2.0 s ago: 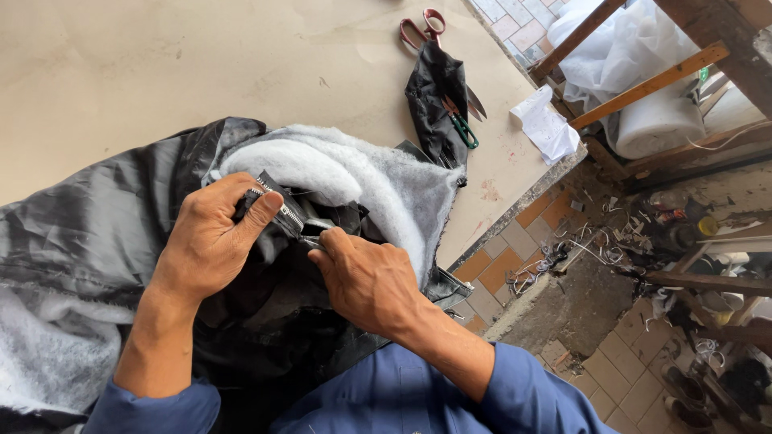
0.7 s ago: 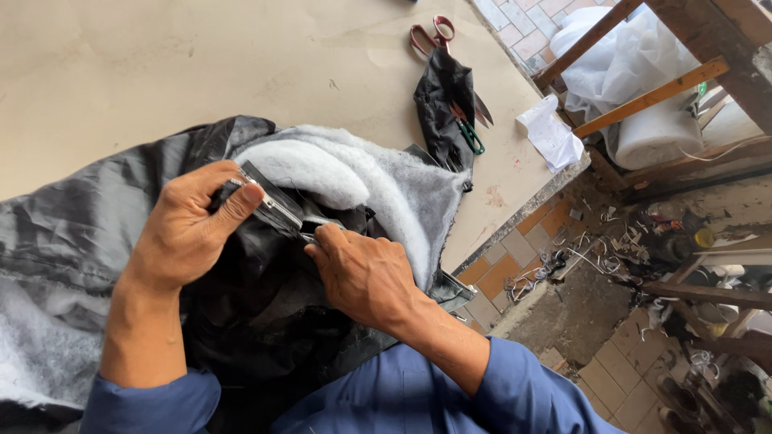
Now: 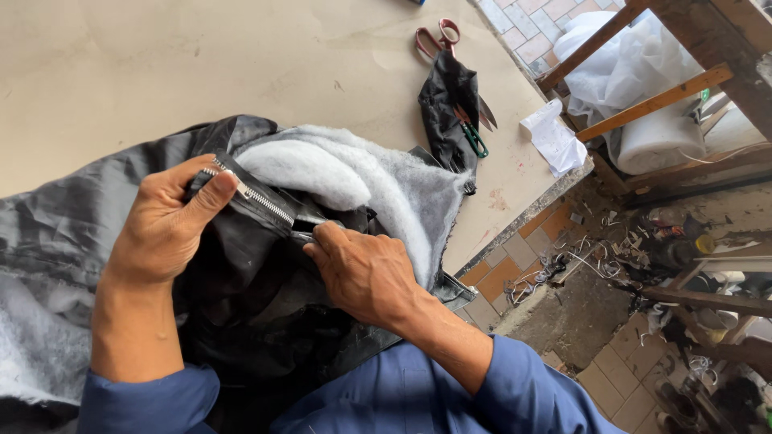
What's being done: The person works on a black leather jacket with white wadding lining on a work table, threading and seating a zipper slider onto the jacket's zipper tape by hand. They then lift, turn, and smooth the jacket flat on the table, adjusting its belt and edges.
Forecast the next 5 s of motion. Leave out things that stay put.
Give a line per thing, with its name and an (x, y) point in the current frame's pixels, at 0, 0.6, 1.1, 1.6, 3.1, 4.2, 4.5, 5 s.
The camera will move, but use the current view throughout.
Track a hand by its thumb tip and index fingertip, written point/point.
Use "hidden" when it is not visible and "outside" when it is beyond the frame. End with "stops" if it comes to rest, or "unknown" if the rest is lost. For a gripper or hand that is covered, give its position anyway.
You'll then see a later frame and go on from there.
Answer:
black leather jacket with white wadding: (211, 277) (215, 274) (193, 281) (205, 290) (216, 282) (205, 292) stops
zipper with black pocket lining: (247, 215) (252, 223) (331, 254) (263, 227) (242, 222) (227, 228) (223, 232) (198, 234)
red thread snips: hidden hidden (365, 248) (296, 247) (297, 219) (277, 206) hidden hidden
left hand: (231, 176)/(246, 187) (251, 218)/(257, 226) (319, 233)/(332, 212) (284, 227)/(262, 206) (258, 197)/(245, 199) (234, 203)/(230, 204) (228, 203)/(217, 212) (191, 199)/(187, 205)
right hand: (308, 248)/(330, 250) (301, 247)/(322, 245) (360, 257)/(369, 241) (302, 261)/(313, 246) (302, 228)/(318, 223) (287, 221)/(304, 211) (282, 225)/(295, 213) (285, 219)/(299, 211)

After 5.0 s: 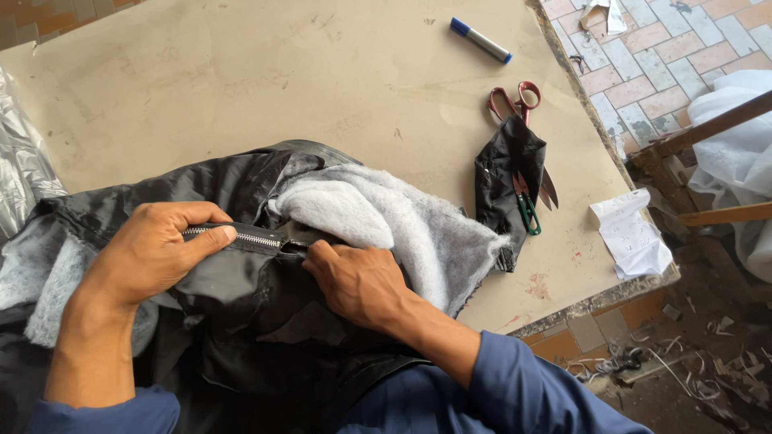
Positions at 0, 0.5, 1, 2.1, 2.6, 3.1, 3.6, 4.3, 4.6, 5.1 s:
black leather jacket with white wadding: (229, 311) (236, 312) (225, 319) (225, 321) (220, 318) (216, 292) (216, 292) (182, 338) (195, 331) (194, 333)
zipper with black pocket lining: (232, 263) (262, 261) (258, 264) (257, 272) (247, 282) (277, 342) (477, 288) (463, 158) stops
red thread snips: hidden hidden hidden hidden (304, 250) (380, 292) (381, 316) (381, 339) (422, 313) (409, 293)
left hand: (233, 232)/(231, 234) (274, 253)/(262, 244) (274, 256)/(263, 255) (269, 260)/(264, 249) (239, 263)/(236, 250) (207, 354)/(201, 332) (380, 369)/(380, 358) (231, 374)/(191, 374) (220, 365)/(210, 359) (192, 356)/(186, 349)
right hand: (307, 268)/(324, 261) (302, 261)/(316, 249) (291, 276)/(305, 260) (291, 269)/(309, 257) (322, 264)/(334, 255) (363, 336)/(369, 296) (491, 285)/(487, 261) (380, 339)/(391, 304) (412, 297)/(424, 309) (410, 265)/(414, 284)

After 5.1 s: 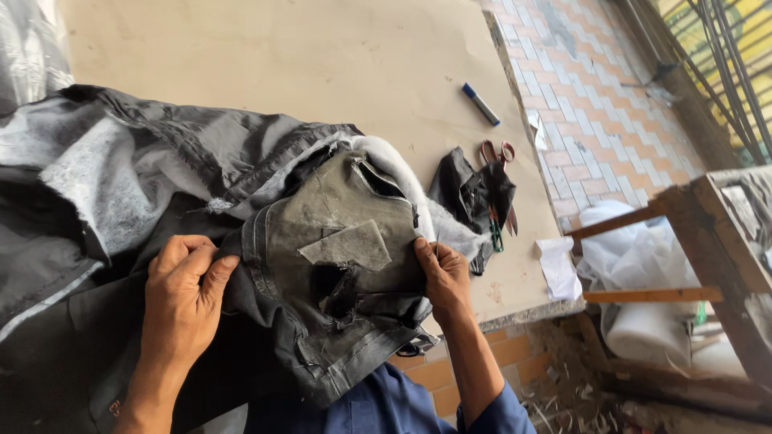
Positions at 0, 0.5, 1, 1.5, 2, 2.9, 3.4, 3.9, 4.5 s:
black leather jacket with white wadding: (229, 247) (237, 230) (236, 233) (231, 241) (238, 241) (213, 148) outside outside (136, 183)
red thread snips: (434, 250) (428, 231) (447, 257) (482, 252) (478, 238) stops
left hand: (237, 259)/(223, 257) (268, 270)/(226, 235) (329, 282)/(320, 250) (343, 374)/(325, 325) (297, 357)/(295, 326) (188, 294)/(165, 266) (207, 165)/(193, 141) outside (166, 339)/(141, 323)
right hand: (422, 241)/(417, 260) (410, 227)/(415, 248) (427, 259)/(427, 261) (469, 252)/(473, 248) (422, 328)/(418, 301) outside outside unknown

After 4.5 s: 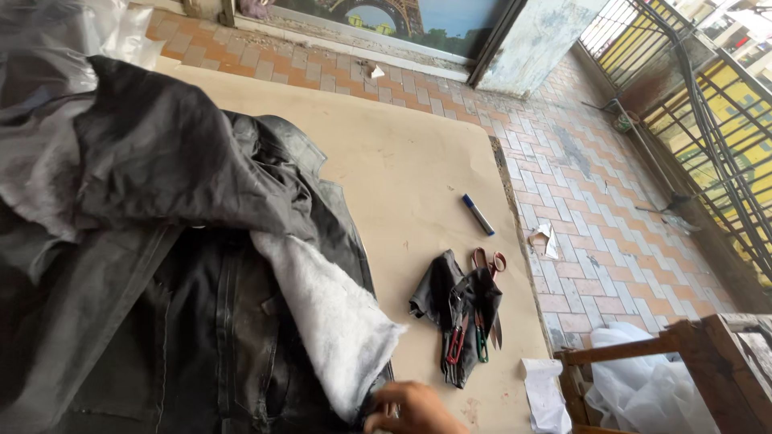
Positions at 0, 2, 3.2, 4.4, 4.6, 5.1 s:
black leather jacket with white wadding: (181, 253) (377, 95) (250, 238) (229, 244) (235, 245) (219, 242)
left hand: (159, 392)/(143, 373) (244, 119)/(255, 102) (221, 334)/(218, 322) (75, 357)/(94, 340) (92, 360)/(108, 346) (92, 352)/(107, 325)
right hand: (369, 425)/(374, 408) (514, 247)/(515, 238) (304, 356)/(308, 315) (315, 353)/(319, 319) (317, 355)/(321, 319) (258, 335)/(251, 305)

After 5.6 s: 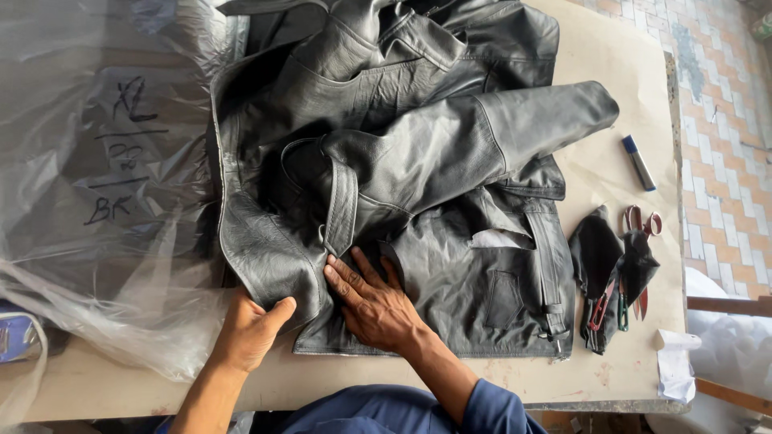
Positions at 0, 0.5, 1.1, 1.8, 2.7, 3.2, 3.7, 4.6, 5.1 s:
left hand: (291, 302)/(298, 285) (276, 260)/(237, 216) (325, 153)/(339, 133) (316, 149)/(309, 125) (389, 214)/(392, 167) (425, 142)/(405, 140) (417, 147)/(389, 156) (404, 149)/(386, 160) (396, 145)/(391, 134)
right hand: (348, 311)/(328, 267) (396, 288)/(394, 253) (385, 291)/(389, 249) (404, 309)/(425, 265) (409, 307)/(429, 264) (409, 309)/(429, 267) (404, 270)/(410, 235) (393, 258)/(396, 210) (392, 261)/(397, 208)

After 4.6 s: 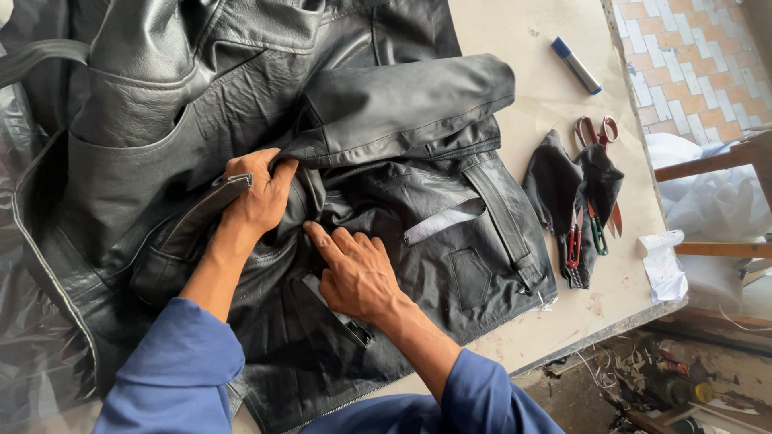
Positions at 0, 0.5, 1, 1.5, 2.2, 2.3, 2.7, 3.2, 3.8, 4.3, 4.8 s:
black leather jacket with white wadding: (283, 205) (285, 205) (289, 200) (288, 207) (282, 207) (280, 208) (282, 201) (347, 212) (332, 240) (333, 248) (345, 246)
left hand: (294, 152)/(282, 169) (284, 149)/(274, 138) (282, 176)/(291, 154) (304, 208)/(266, 178) (305, 201)/(269, 178) (304, 201)/(270, 178) (305, 201)/(277, 171) (310, 234)/(288, 204) (407, 356)/(401, 317) (485, 312)/(459, 274) (434, 284)/(433, 287)
right hand: (331, 276)/(313, 224) (332, 279)/(312, 222) (329, 279)/(322, 225) (329, 280)/(321, 219) (329, 277)/(311, 223) (331, 278)/(309, 220) (333, 282)/(313, 238) (431, 366)/(419, 341) (529, 320)/(525, 306) (518, 299)/(512, 286) (517, 297)/(515, 288)

